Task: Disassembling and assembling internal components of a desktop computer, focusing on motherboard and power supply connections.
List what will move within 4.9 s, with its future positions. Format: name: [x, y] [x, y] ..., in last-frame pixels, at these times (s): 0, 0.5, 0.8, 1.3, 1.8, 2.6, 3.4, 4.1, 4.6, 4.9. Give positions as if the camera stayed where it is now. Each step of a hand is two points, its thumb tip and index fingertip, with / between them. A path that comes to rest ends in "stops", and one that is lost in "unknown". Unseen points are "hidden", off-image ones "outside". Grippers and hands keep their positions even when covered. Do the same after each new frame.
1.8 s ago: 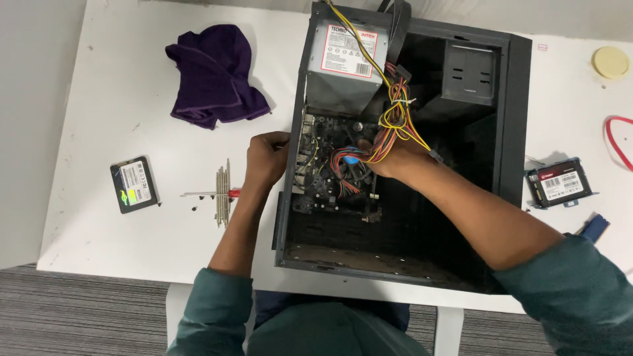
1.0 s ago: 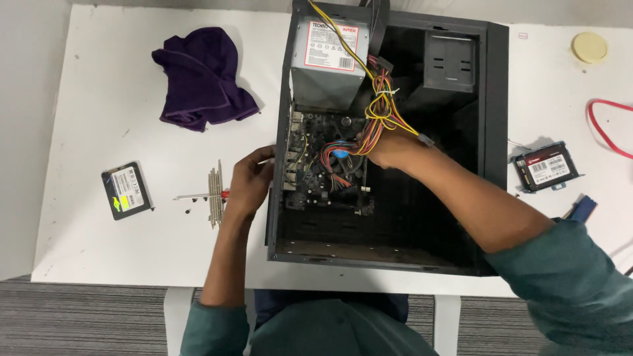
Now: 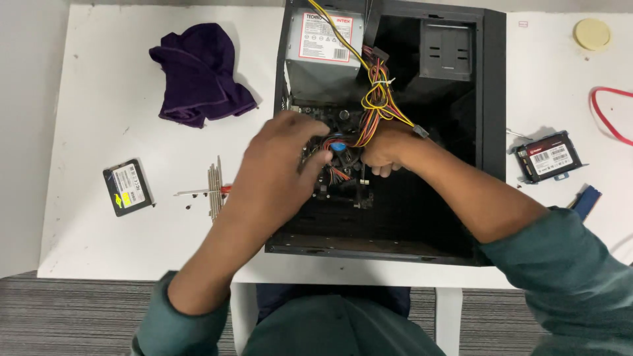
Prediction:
multicolored power cable bundle: [374, 113] [374, 111] [398, 91] [441, 96] [450, 80] [423, 111] [434, 113] stops
motherboard with CPU fan: [332, 156] [329, 175] [325, 159] [325, 159] [325, 159] [325, 159] [325, 159] [325, 159] [322, 156] [323, 153]
left hand: [323, 154]/[320, 130] [363, 151]/[351, 134] [403, 109]/[387, 103] [364, 115]/[362, 105] [321, 99]/[324, 73] [295, 189]/[270, 144] [285, 201]/[265, 159] [334, 188]/[331, 183] [348, 191]/[349, 189] [345, 185]/[346, 185]
right hand: [367, 157]/[371, 163] [359, 199]/[387, 184] [379, 167]/[382, 134] [510, 81]/[509, 59] [501, 20]/[505, 11] [412, 148]/[409, 105] [421, 219]/[424, 185] [458, 200]/[486, 180] [453, 199]/[480, 179] [453, 198]/[481, 177]

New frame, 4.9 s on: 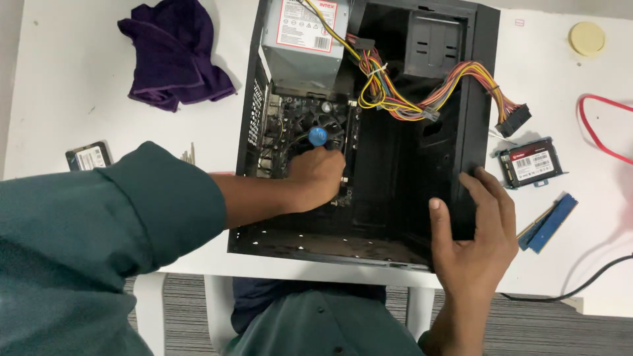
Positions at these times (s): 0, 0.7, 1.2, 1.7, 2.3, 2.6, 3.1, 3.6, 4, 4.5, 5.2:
motherboard with CPU fan: [307, 142] [304, 137] [304, 137] [307, 146] [307, 148] [305, 141] [307, 146] [308, 146] [310, 167] [307, 163] [308, 157]
left hand: [329, 176]/[330, 176] [373, 176]/[373, 174] [353, 174]/[360, 171] [306, 207]/[309, 204] [308, 205]/[317, 201] [328, 194]/[357, 174] [326, 204]/[349, 182] [326, 208]/[350, 181] [354, 141]/[364, 119] [352, 118]/[360, 103] [352, 110]/[360, 99]

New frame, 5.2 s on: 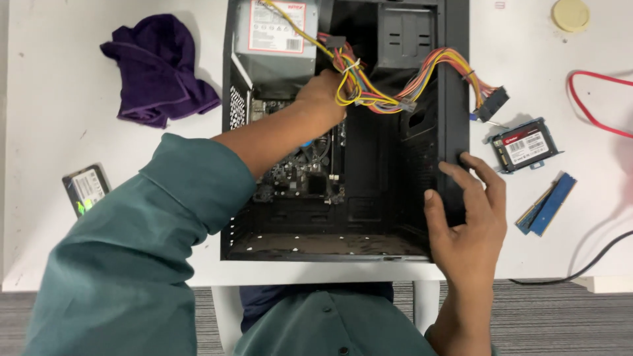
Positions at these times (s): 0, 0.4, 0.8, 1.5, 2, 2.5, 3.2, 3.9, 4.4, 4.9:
black computer case: [344, 121] [348, 120] [345, 122] [355, 127] [362, 130] [354, 135] [353, 132] [352, 132] [355, 133] [354, 138]
left hand: [338, 106]/[345, 95] [336, 166]/[334, 110] [326, 173]/[334, 105] [326, 182]/[345, 107] [218, 213]/[188, 170] [256, 217]/[228, 170] [255, 220]/[231, 169] [255, 219]/[235, 165] stops
right hand: [429, 195]/[446, 167] [429, 193]/[446, 165] [428, 195]/[444, 167] [432, 197]/[448, 175] [438, 196]/[455, 174] [440, 197]/[456, 174] [442, 195]/[460, 173] [441, 194]/[457, 172] [437, 187]/[454, 160] [334, 131]/[315, 104]

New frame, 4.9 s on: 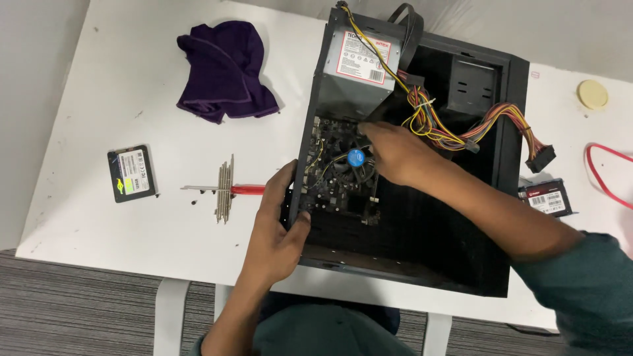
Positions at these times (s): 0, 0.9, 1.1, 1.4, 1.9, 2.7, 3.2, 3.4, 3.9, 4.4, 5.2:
black computer case: [411, 158] [407, 145] stops
motherboard with CPU fan: [344, 168] [333, 165] [331, 162] stops
left hand: [302, 216]/[295, 162] [323, 127]/[325, 121] [323, 126]/[327, 121] [322, 129]/[329, 120] [322, 127]/[328, 120] [303, 136]/[310, 127] [290, 154]/[298, 144] [304, 143]/[311, 133] [328, 121]/[335, 110] [336, 119]/[341, 108] [331, 132]/[333, 124]
right hand: [375, 153]/[362, 126] [390, 141]/[376, 126] [388, 139]/[373, 123] [389, 139]/[371, 121] [389, 138]/[371, 119] [391, 139]/[373, 119] [392, 138]/[372, 117] [391, 138]/[371, 117] [390, 140]/[371, 118] [386, 140]/[371, 122] [385, 139]/[366, 119]

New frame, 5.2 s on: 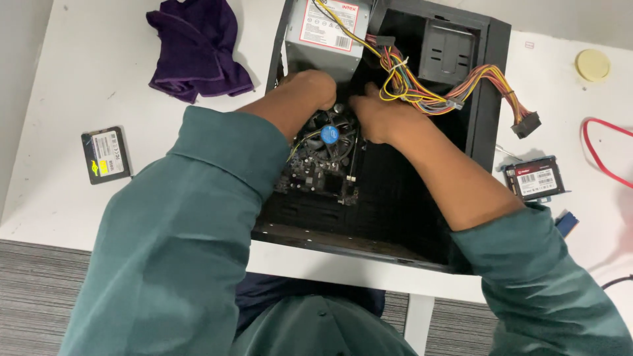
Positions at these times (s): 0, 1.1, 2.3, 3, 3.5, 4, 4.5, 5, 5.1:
black computer case: [378, 127] [378, 127] [387, 156] [351, 194] [375, 183] [354, 174] [390, 161] stops
motherboard with CPU fan: [318, 150] [337, 165] [351, 219] stops
left hand: [320, 122]/[322, 113] [320, 130]/[312, 119] [314, 275]/[316, 206] [389, 332]/[354, 296] [355, 302]/[332, 280] [353, 306]/[331, 285] [379, 286]/[358, 263] [275, 293]/[225, 290] [273, 272]/[199, 256]
right hand: [373, 128]/[354, 107] [375, 139]/[358, 116] [499, 258]/[580, 258] [495, 189]/[566, 137] [500, 211]/[533, 152] [506, 218]/[525, 202] [503, 202]/[524, 185] [456, 286]/[484, 240] [415, 297]/[437, 246]

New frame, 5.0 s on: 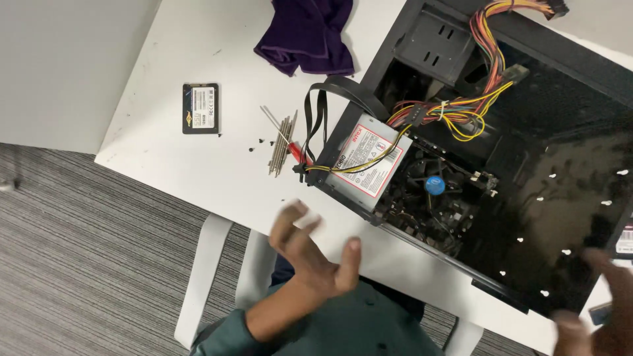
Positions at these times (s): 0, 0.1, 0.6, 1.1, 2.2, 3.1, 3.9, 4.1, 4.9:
black computer case: [494, 153] [494, 157] [497, 145] [491, 145] [486, 152] [495, 150] [495, 143] [495, 141] [503, 144]
small black screws: [260, 143] [260, 143] [260, 143] [260, 143] [260, 143] [260, 143] [248, 152] [237, 146] [252, 153]
left hand: [353, 239]/[315, 218] [353, 222]/[296, 184] [371, 224]/[323, 179] [281, 176]/[260, 166] [272, 170]/[269, 167] [230, 162]/[230, 146] [250, 149]/[251, 145] [239, 142]/[242, 141] [267, 159]/[265, 151]
right hand: [528, 294]/[575, 256] [476, 295]/[517, 251] [493, 268]/[515, 238] [494, 269]/[515, 240] [474, 276]/[483, 259] [490, 282]/[498, 263] [500, 267]/[505, 250] [498, 265]/[507, 248] [518, 270]/[527, 261]

